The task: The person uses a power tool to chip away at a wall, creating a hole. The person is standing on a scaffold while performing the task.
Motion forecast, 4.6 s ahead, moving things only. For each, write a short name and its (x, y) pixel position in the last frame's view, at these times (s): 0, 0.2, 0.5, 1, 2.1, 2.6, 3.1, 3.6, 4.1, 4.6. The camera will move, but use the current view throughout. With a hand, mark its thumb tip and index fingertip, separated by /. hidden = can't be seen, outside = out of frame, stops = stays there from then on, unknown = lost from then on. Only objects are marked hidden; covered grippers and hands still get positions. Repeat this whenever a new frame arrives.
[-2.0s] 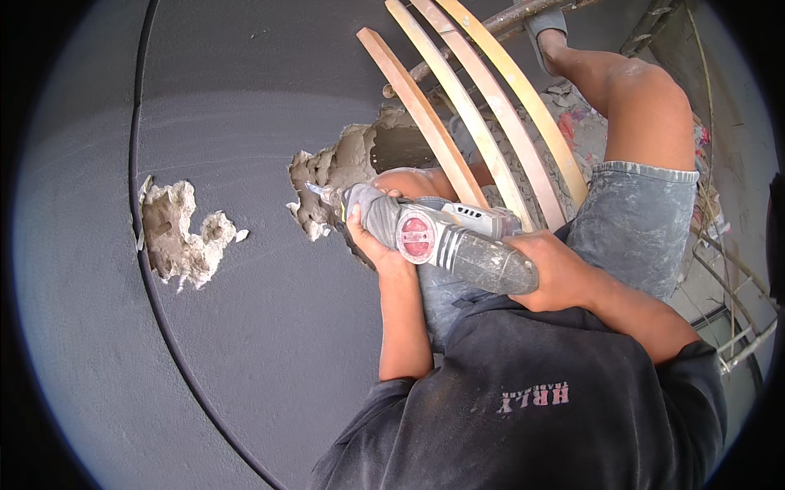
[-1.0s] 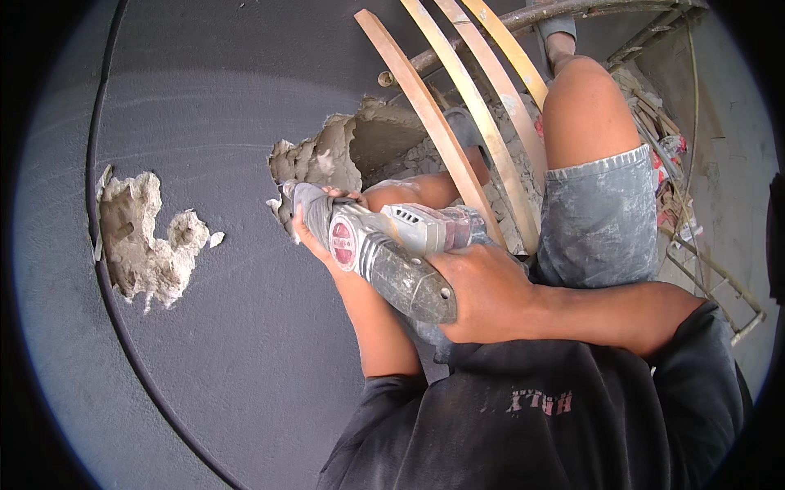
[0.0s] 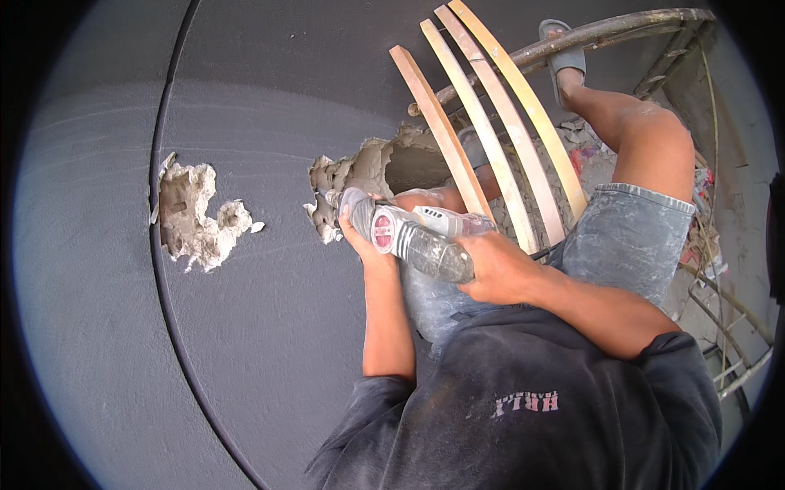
gray and red rotary hammer: (402, 233) (450, 256) (460, 266) (471, 284) (435, 263) (472, 274) (430, 286) (394, 288) (428, 253) (425, 270)
left hand: (343, 211)/(364, 199) (374, 225)/(399, 215) (382, 236)/(407, 224) (384, 257)/(410, 240) (359, 238)/(383, 224) (385, 244)/(410, 227) (357, 261)/(378, 244) (326, 265)/(343, 244) (357, 232)/(380, 219) (356, 244)/(376, 229)
right hand: (464, 281)/(457, 257) (509, 312)/(506, 285) (534, 320)/(527, 285) (550, 332)/(548, 303) (508, 308)/(503, 273) (547, 321)/(538, 288) (501, 344)/(490, 311) (440, 351)/(433, 329) (490, 308)/(481, 275) (488, 318)/(478, 287)

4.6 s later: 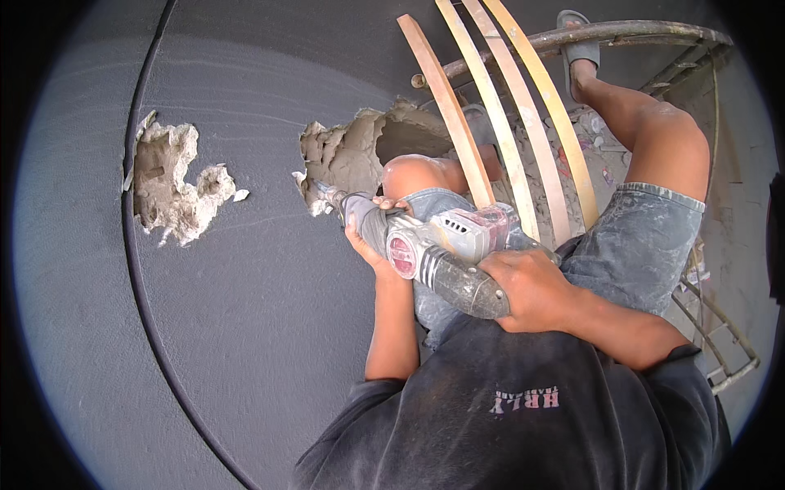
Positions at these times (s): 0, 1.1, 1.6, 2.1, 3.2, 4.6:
gray and red rotary hammer: (427, 251) (427, 216) (419, 238) (385, 222) (418, 248) (380, 227)
left hand: (350, 219)/(373, 204) (353, 195)/(375, 183) (346, 215)/(366, 199) (332, 217)/(347, 196) (345, 215)/(370, 202) (324, 200)/(344, 185)
right hand: (494, 308)/(486, 273) (495, 270)/(486, 244) (484, 287)/(471, 258) (403, 278)/(400, 262) (487, 317)/(474, 277) (410, 287)/(407, 263)

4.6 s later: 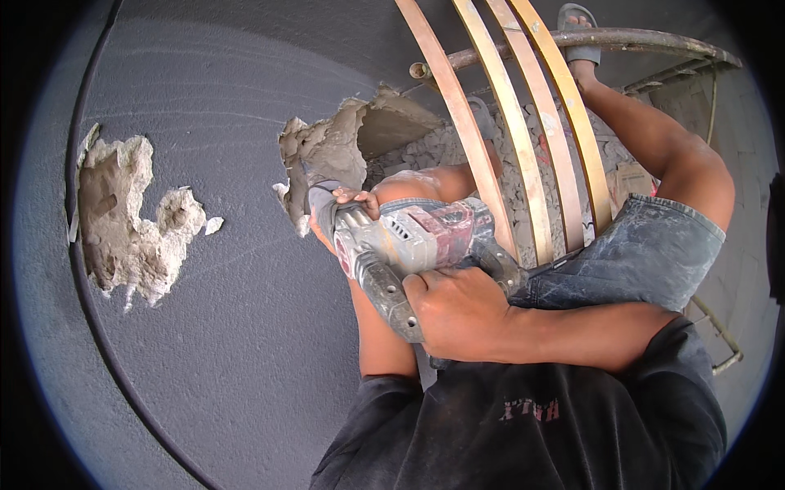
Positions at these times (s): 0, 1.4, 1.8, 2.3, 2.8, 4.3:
gray and red rotary hammer: (386, 249) (411, 260) (406, 250) (402, 240) (394, 225) (389, 232)
left hand: (312, 214)/(335, 195) (336, 230)/(360, 212) (337, 221)/(360, 203) (336, 208)/(361, 191) (335, 202)/(360, 187) (323, 208)/(343, 191)
right hand: (432, 323)/(427, 296) (474, 322)/(469, 288) (473, 315)/(463, 273) (465, 292)/(456, 254) (454, 277)/(453, 249) (438, 290)/(434, 276)

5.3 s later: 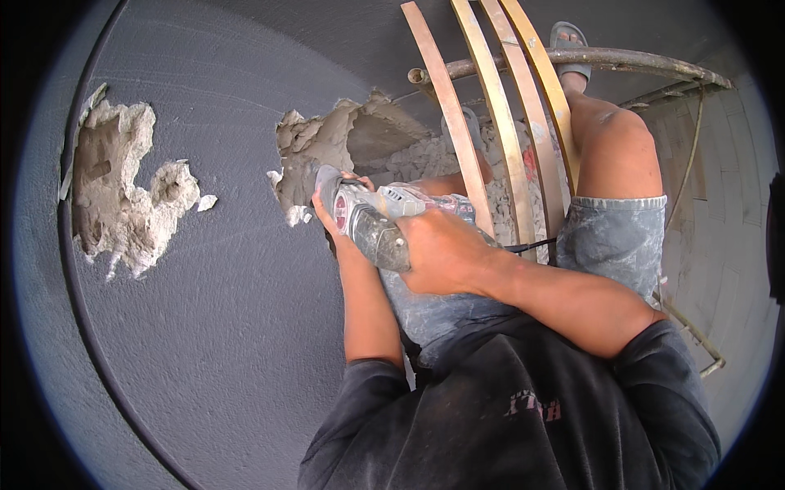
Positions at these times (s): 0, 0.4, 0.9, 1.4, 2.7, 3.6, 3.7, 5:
gray and red rotary hammer: (370, 213) (366, 204) (366, 203) (370, 208) (390, 199) (377, 181) (377, 181) (427, 231)
left hand: (315, 188)/(338, 175) (317, 180)/(340, 171) (316, 184)/(336, 171) (315, 184)/(334, 171) (330, 180)/(355, 168) (323, 167)/(344, 153) (322, 166)/(344, 152) (348, 203)/(376, 193)
right hand: (412, 262)/(414, 242) (413, 247)/(414, 226) (409, 251)/(411, 230) (409, 255)/(409, 238) (458, 244)/(449, 215) (425, 213)/(426, 197) (424, 212)/(426, 194) (504, 282)/(489, 255)

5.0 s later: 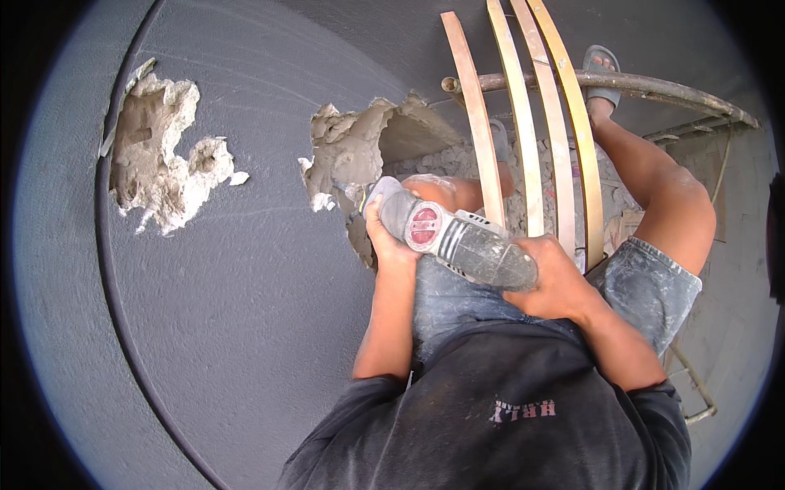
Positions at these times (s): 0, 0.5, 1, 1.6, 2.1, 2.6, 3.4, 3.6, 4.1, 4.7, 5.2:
gray and red rotary hammer: (442, 232) (426, 219) (423, 201) (422, 195) (425, 186) (410, 179) (402, 198) (396, 203) (455, 214) (443, 241) (441, 235)
left hand: (372, 197)/(400, 191) (366, 189)/(390, 180) (364, 175)/(389, 166) (365, 165)/(390, 158) (366, 158)/(389, 150) (365, 152)/(385, 145) (357, 166)/(378, 162) (354, 170)/(379, 165) (402, 161)/(425, 163) (381, 194)/(408, 191) (379, 189)/(409, 187)
right hand: (505, 288)/(495, 261) (485, 267)/(481, 246) (476, 244)/(471, 218) (476, 232)/(474, 216) (466, 221)/(466, 205) (436, 208)/(449, 195) (436, 247)/(441, 218) (430, 255)/(434, 226) (493, 282)/(492, 259) (501, 309)/(497, 273) (493, 306)/(493, 271)

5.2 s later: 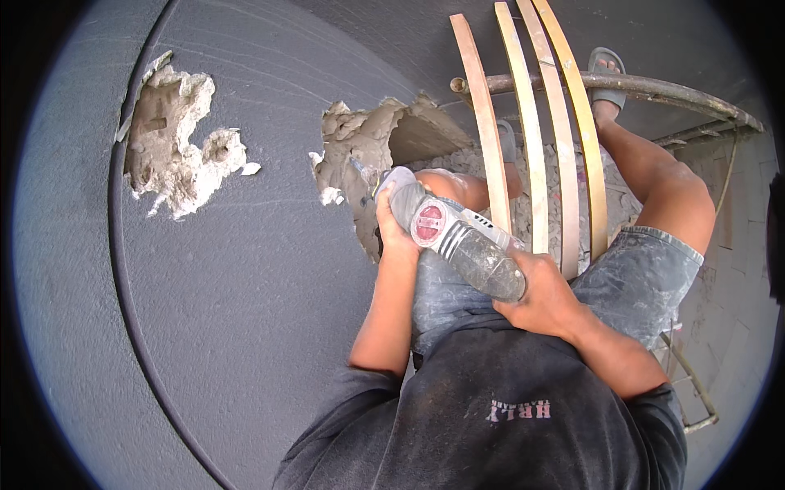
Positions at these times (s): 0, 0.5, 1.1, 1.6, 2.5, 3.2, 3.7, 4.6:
gray and red rotary hammer: (446, 230) (439, 241) (446, 217) (430, 207) (399, 144) (440, 227) (425, 210) (406, 188)
left hand: (387, 185)/(416, 184) (379, 184)/(410, 183) (395, 158)/(424, 160) (367, 174)/(390, 153) (347, 149)/(359, 126) (373, 185)/(402, 176) (370, 167)/(397, 160) (354, 156)/(379, 149)
right hand: (496, 300)/(497, 265) (484, 319)/(490, 281) (485, 298)/(492, 269) (465, 280)/(469, 269) (425, 186)/(424, 174) (492, 297)/(493, 262) (472, 275)/(473, 241) (444, 256)/(448, 222)

